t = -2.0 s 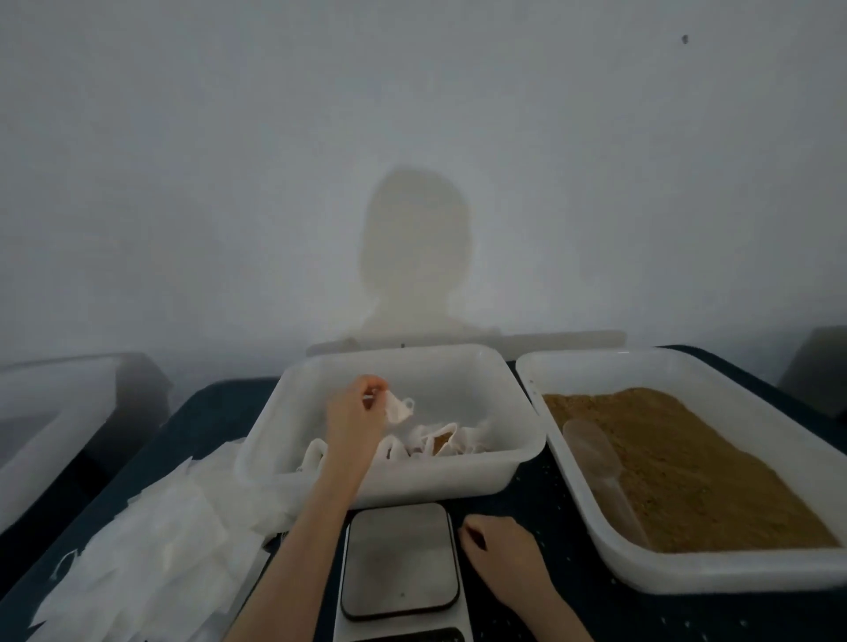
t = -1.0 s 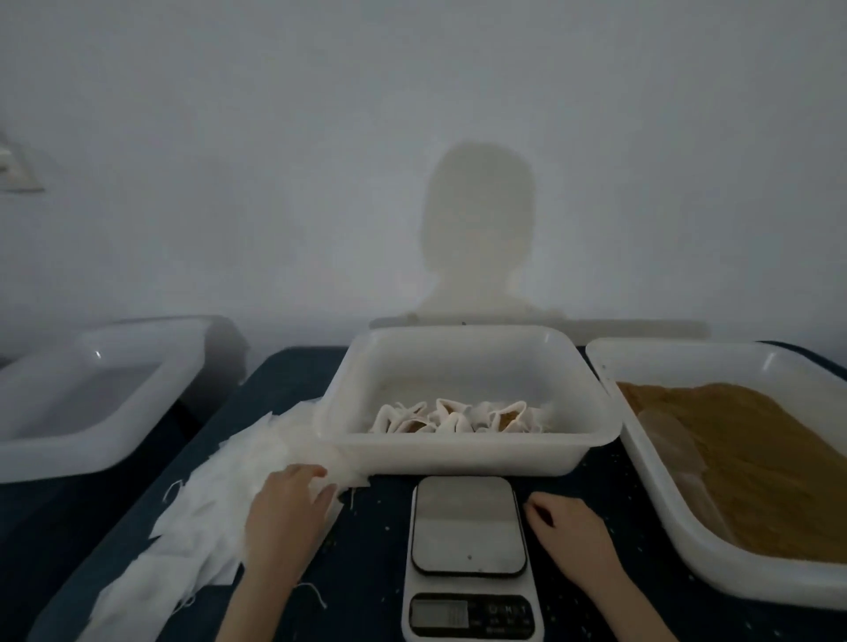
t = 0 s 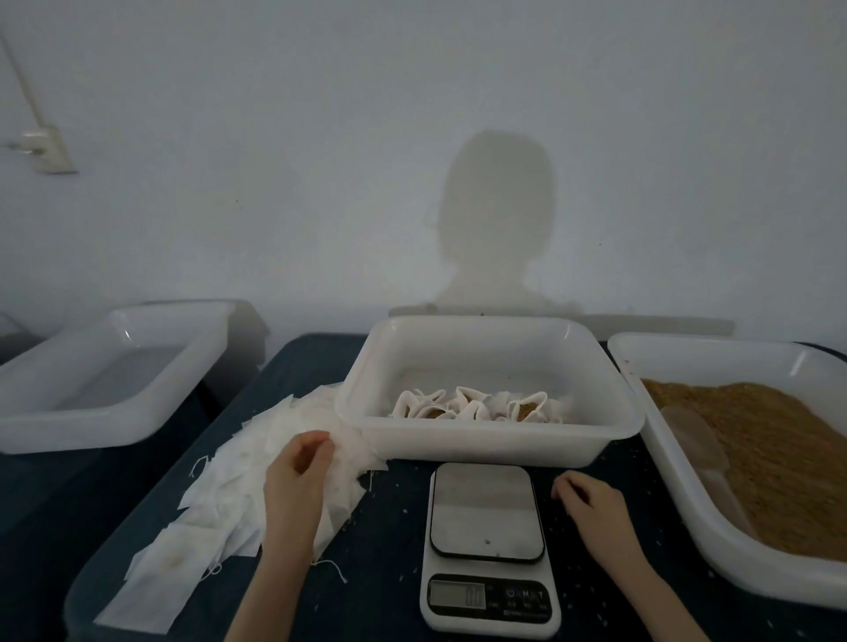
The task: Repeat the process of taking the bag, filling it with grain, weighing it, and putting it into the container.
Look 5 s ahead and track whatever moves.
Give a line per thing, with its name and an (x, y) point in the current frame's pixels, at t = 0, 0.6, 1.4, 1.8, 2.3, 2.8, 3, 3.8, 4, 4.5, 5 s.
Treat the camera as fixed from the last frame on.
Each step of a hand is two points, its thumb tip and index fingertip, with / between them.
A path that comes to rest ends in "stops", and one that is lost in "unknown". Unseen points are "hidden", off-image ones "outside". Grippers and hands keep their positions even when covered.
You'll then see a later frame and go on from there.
small white drawstring bag: (331, 463) (420, 445) (475, 469) (490, 492) (507, 497) (512, 510) (504, 504) (522, 480) (537, 479) (550, 492) (552, 498)
clear plastic scoop: (700, 446) (700, 446) (700, 446) (700, 446) (700, 446) (700, 446) (700, 446) (700, 446) (723, 447) (722, 449) (818, 506)
left hand: (326, 442)/(332, 434) (410, 415)/(429, 413) (436, 446)/(430, 422) (489, 454)/(501, 448) (499, 447)/(502, 454) (503, 450)/(511, 462) (510, 457)/(527, 471) (534, 495)/(535, 470) (546, 497)/(548, 469) (560, 501)/(559, 483) (559, 500)/(549, 502)
right hand: (556, 485)/(554, 508) (477, 474)/(461, 464) (494, 448)/(497, 461) (484, 455)/(498, 473) (503, 447)/(509, 466) (519, 475)/(495, 482) (514, 497)/(515, 512) (657, 419)/(693, 455) (711, 504)/(762, 516) (750, 492)/(768, 488) outside

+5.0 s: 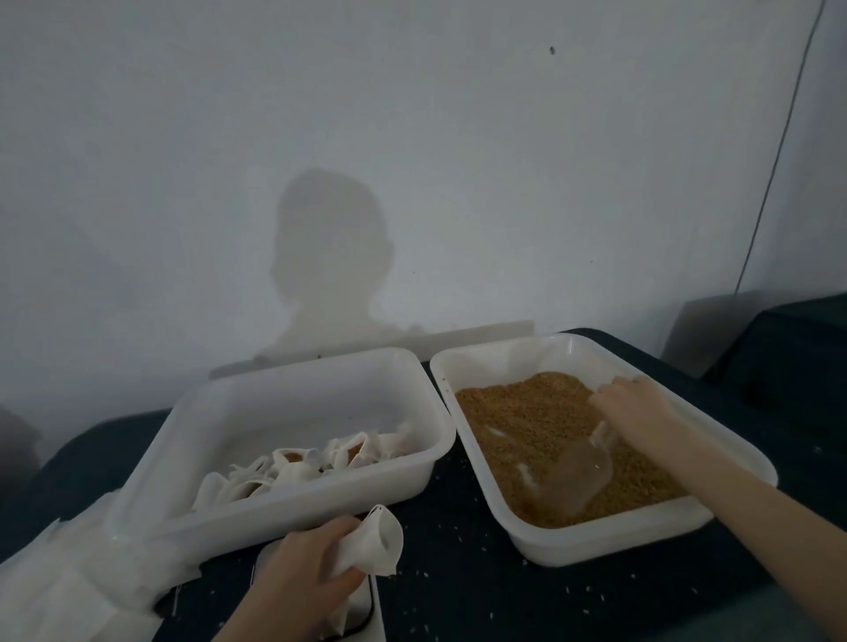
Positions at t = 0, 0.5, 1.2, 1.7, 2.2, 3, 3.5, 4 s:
small white drawstring bag: (368, 549) (362, 549) (367, 552) (363, 555) (360, 558) (353, 558) (323, 543) (289, 554)
clear plastic scoop: (580, 473) (574, 478) (599, 474) (583, 477) (567, 450) (534, 416) (361, 481) (235, 552)
left hand: (375, 549)/(365, 555) (370, 550)/(367, 541) (376, 562)/(378, 547) (371, 555)/(374, 532) (376, 579)/(381, 533) (361, 565)/(368, 543) (334, 553)/(333, 533) (301, 562)/(296, 539)
right hand: (610, 417)/(598, 408) (601, 432)/(597, 430) (603, 438)/(609, 437) (622, 438)/(610, 442) (628, 413)/(617, 418) (613, 403)/(592, 402) (494, 418)/(474, 428) (439, 441)/(418, 456)

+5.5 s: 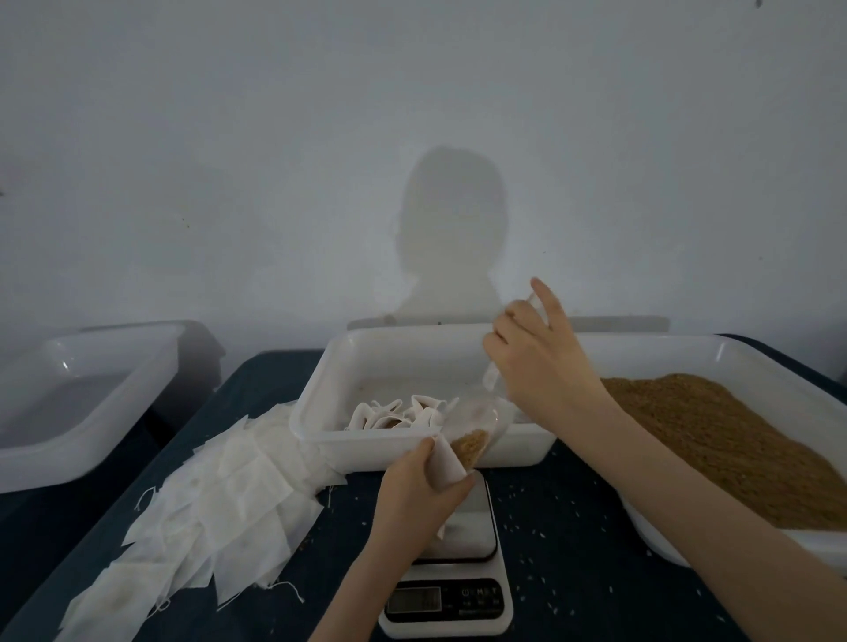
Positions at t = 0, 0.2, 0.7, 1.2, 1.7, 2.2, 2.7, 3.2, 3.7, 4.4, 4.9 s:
small white drawstring bag: (445, 470) (443, 464) (440, 457) (463, 467) (476, 473) (480, 475) (481, 477) (484, 478) (484, 477) (478, 477) (465, 472)
clear plastic scoop: (474, 422) (465, 413) (494, 423) (661, 401) (709, 460) (685, 473) (673, 448) (665, 428) (660, 422) (542, 449) (529, 445)
left hand: (477, 477)/(450, 471) (475, 464)/(444, 460) (463, 460)/(445, 457) (486, 489)/(471, 445) (492, 488)/(494, 459) (501, 491)/(502, 452) (499, 493)/(502, 453) (501, 495)/(504, 456) (502, 494)/(505, 458) (505, 480)/(493, 450) (497, 481)/(485, 450)
right hand: (523, 344)/(515, 359) (495, 334)/(493, 352) (572, 372)/(552, 379) (776, 404)/(753, 402) (804, 454)/(765, 444) (772, 455)/(719, 449) (766, 453)/(734, 441) (777, 460)/(729, 428) (761, 464)/(726, 432) (642, 451)/(609, 428) (626, 421)/(592, 419)

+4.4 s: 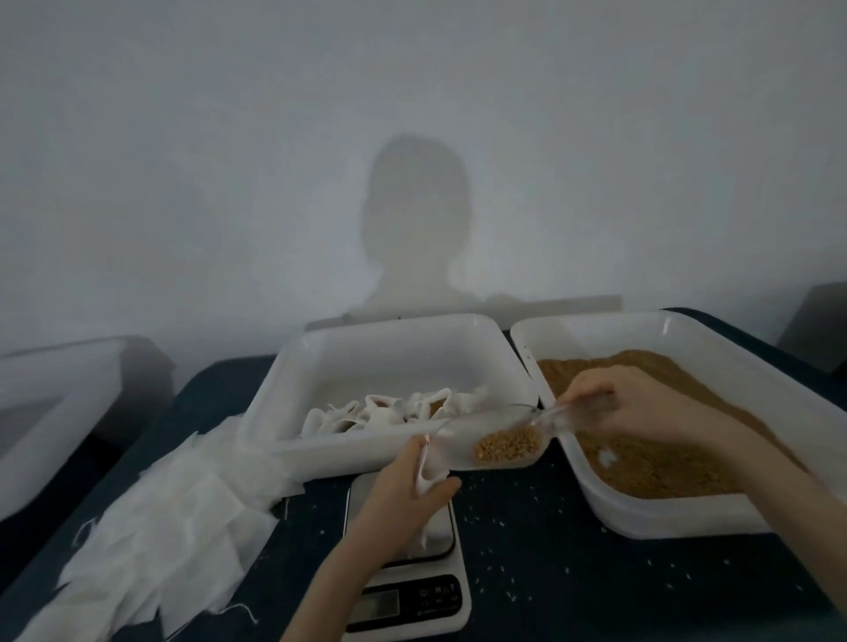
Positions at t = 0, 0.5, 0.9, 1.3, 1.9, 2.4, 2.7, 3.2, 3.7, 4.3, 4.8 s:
small white drawstring bag: (431, 474) (418, 470) (430, 474) (425, 467) (416, 458) (423, 447) (423, 452) (428, 464) (412, 484) (388, 495) (388, 495)
clear plastic scoop: (492, 439) (481, 436) (478, 440) (463, 430) (475, 428) (509, 413) (584, 387) (598, 422) stops
left hand: (456, 475)/(444, 445) (449, 477)/(435, 446) (459, 481)/(440, 448) (461, 476)/(438, 452) (449, 457)/(442, 440) (450, 441)/(449, 421) (441, 441)/(446, 451) (444, 449)/(446, 452) (399, 470)/(401, 477) (317, 472)/(338, 484) (310, 484)/(334, 491)
right hand: (588, 432)/(555, 413) (572, 404)/(539, 405) (558, 385)/(516, 389) (533, 369)/(500, 369) (562, 402)/(534, 405) (604, 437)/(569, 407) (665, 442)/(643, 402) (653, 469)/(661, 463) (493, 447)/(483, 448) (470, 467)/(459, 471) (482, 460)/(468, 466)

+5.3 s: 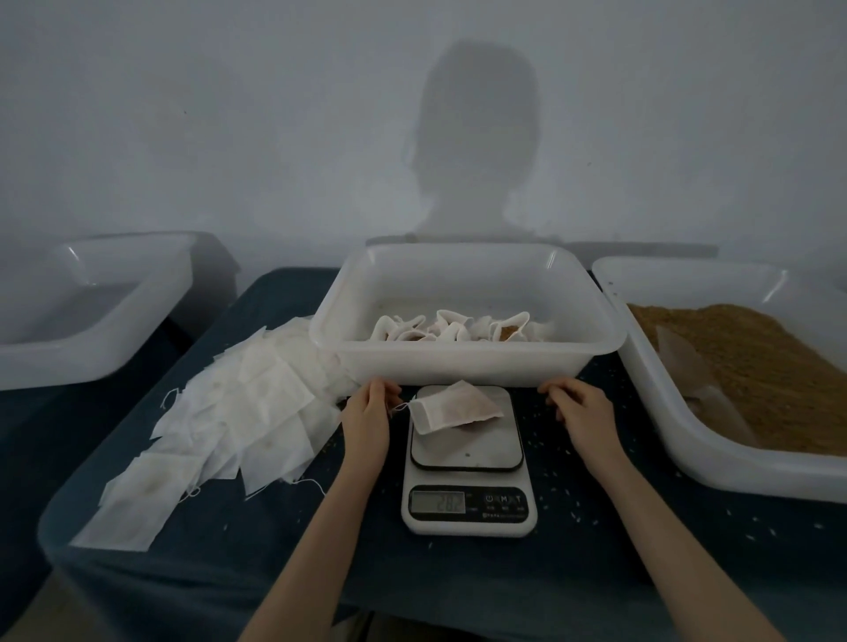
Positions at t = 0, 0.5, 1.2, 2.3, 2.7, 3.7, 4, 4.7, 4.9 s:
small white drawstring bag: (454, 408) (454, 408) (464, 348) (502, 332) stops
small white drawstring bag: hidden hidden hidden hidden (313, 405) (507, 370) (508, 380) stops
left hand: (378, 386)/(400, 395) (379, 385)/(400, 395) (380, 386)/(401, 396) (327, 393)/(309, 363) (289, 397)/(290, 374) (520, 392)/(529, 388) (530, 388)/(528, 385) (498, 380)/(497, 384) (512, 388)/(507, 391)
right hand: (552, 389)/(538, 392) (515, 386)/(508, 382) (461, 321)/(471, 342) (467, 374)/(460, 381) (537, 381)/(524, 384) (521, 373)/(517, 403) (509, 382)/(500, 399) (517, 386)/(532, 402) (514, 391)/(506, 398)

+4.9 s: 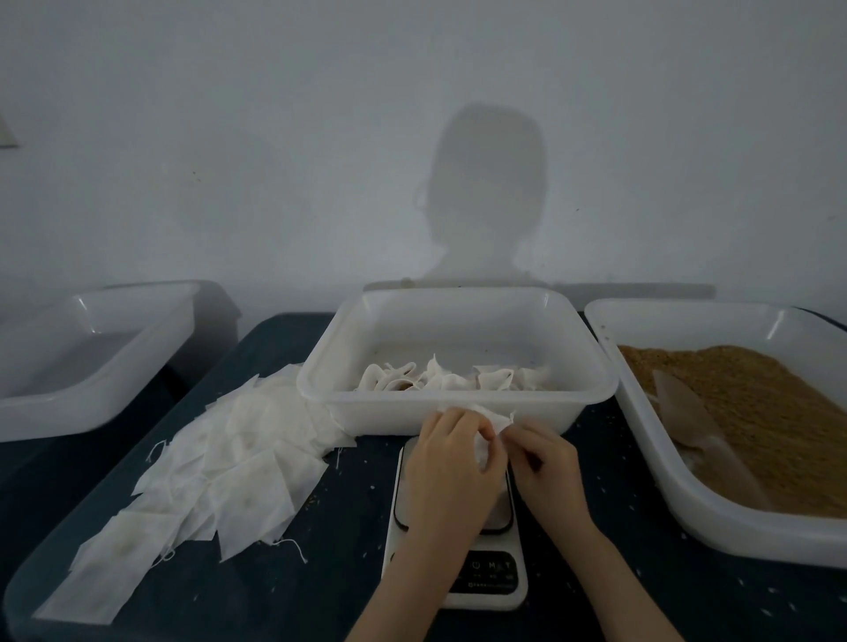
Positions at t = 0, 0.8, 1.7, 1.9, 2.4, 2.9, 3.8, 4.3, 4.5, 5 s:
small white drawstring bag: (488, 429) (474, 465) (528, 440) (555, 440) (576, 441) (588, 444) (586, 444) (610, 415) (621, 420) (627, 416)
clear plastic scoop: (686, 413) (686, 413) (686, 413) (692, 413) (737, 432) (735, 470) (732, 444) (699, 414) (694, 428) (681, 420)
left hand: (497, 442)/(491, 445) (485, 468)/(478, 441) (542, 462)/(529, 443) (566, 461)/(554, 441) (589, 459)/(577, 438) (599, 462)/(588, 446) (596, 464)/(580, 447) (638, 438)/(609, 403) (648, 441)/(619, 406) (670, 440)/(632, 381)
right hand: (503, 443)/(493, 452) (483, 471)/(483, 461) (694, 411)/(720, 427) (699, 462)/(745, 477) outside/(824, 424) (820, 471)/(773, 453) outside/(804, 449) (817, 434)/(769, 406) (808, 439)/(761, 412) (787, 427)/(740, 399)

